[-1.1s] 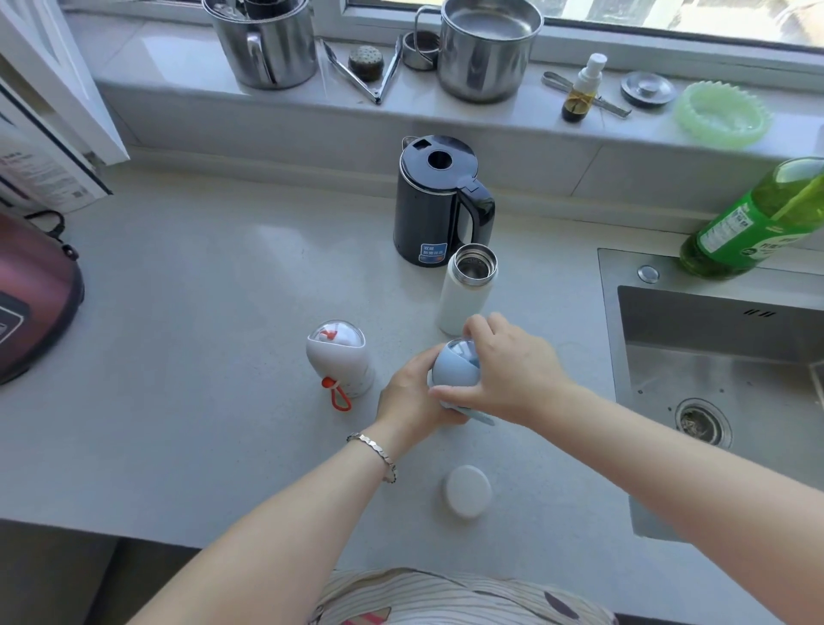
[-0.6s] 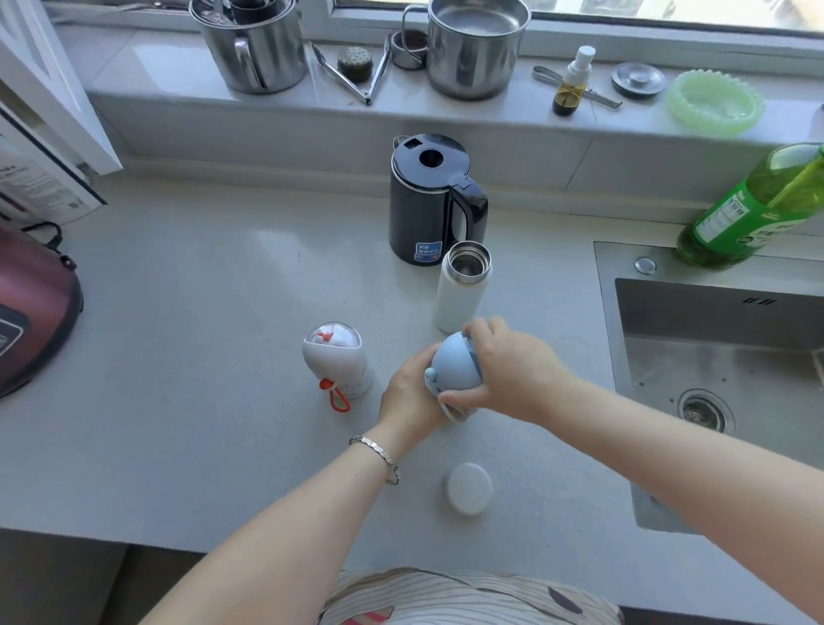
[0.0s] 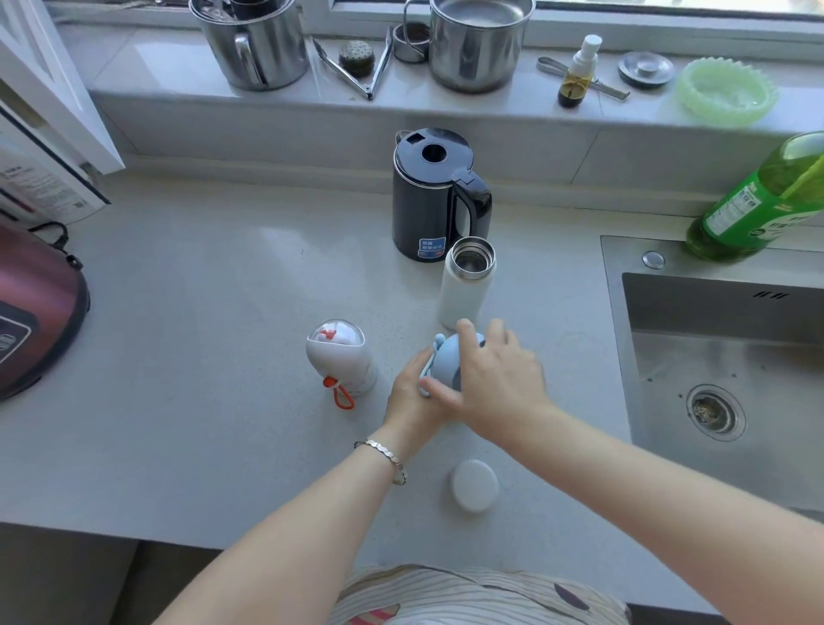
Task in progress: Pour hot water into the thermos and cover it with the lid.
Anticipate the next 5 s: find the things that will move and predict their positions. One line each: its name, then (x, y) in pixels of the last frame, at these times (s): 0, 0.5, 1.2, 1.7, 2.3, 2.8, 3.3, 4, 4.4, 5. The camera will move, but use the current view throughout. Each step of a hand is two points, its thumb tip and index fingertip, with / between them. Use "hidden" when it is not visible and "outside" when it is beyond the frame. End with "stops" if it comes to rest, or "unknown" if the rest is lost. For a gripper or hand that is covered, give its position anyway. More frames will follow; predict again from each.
light blue thermos with domed lid: (451, 367) (458, 376) (458, 375) (460, 370) (462, 372) (423, 332) (406, 330) (394, 333) stops
white steel-rimmed thermos: (466, 282) (466, 282) (466, 282) (466, 282) (466, 282) (466, 282) (466, 282) (462, 285) (465, 290) (490, 389)
round white thermos lid: (474, 485) (474, 485) (474, 485) (474, 485) (474, 485) (476, 486) (527, 368) (475, 250) (476, 259) (512, 374)
left hand: (466, 394)/(455, 347) (478, 401)/(463, 362) (482, 389)/(470, 357) (488, 398)/(470, 347) (487, 415)/(466, 330) (443, 343)/(420, 287) (426, 337)/(392, 271) (469, 300)/(451, 268) (468, 307)/(462, 259) (518, 412)/(518, 353)
right hand: (424, 383)/(460, 317) (466, 392)/(436, 311) (446, 399)/(440, 331) (448, 391)/(456, 331) (464, 412)/(486, 315) (466, 507)/(464, 439) (509, 388)/(518, 338) (476, 279)/(451, 229) (474, 293)/(455, 239) (501, 406)/(480, 336)

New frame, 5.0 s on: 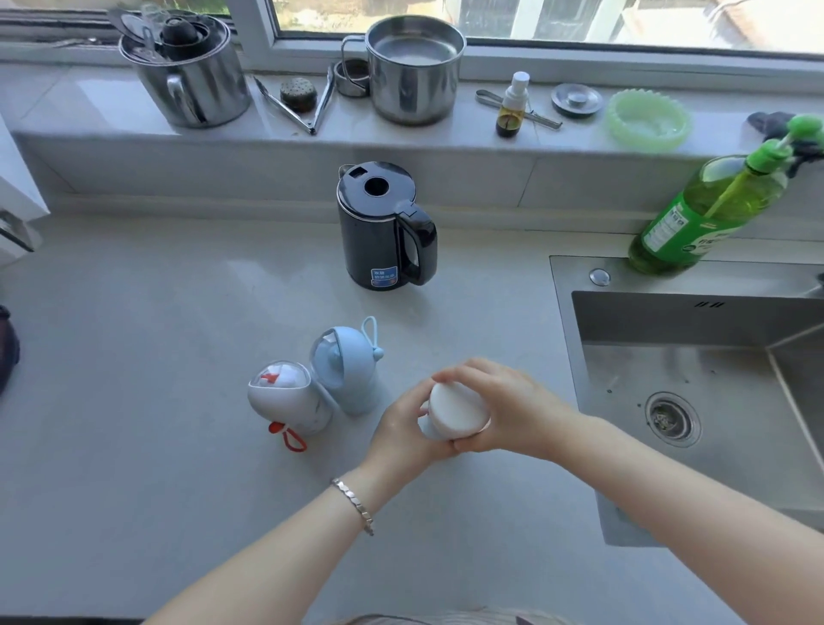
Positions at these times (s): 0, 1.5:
left hand: (470, 444)/(464, 385) (478, 437)/(480, 393)
right hand: (449, 441)/(427, 370) (435, 438)/(465, 385)

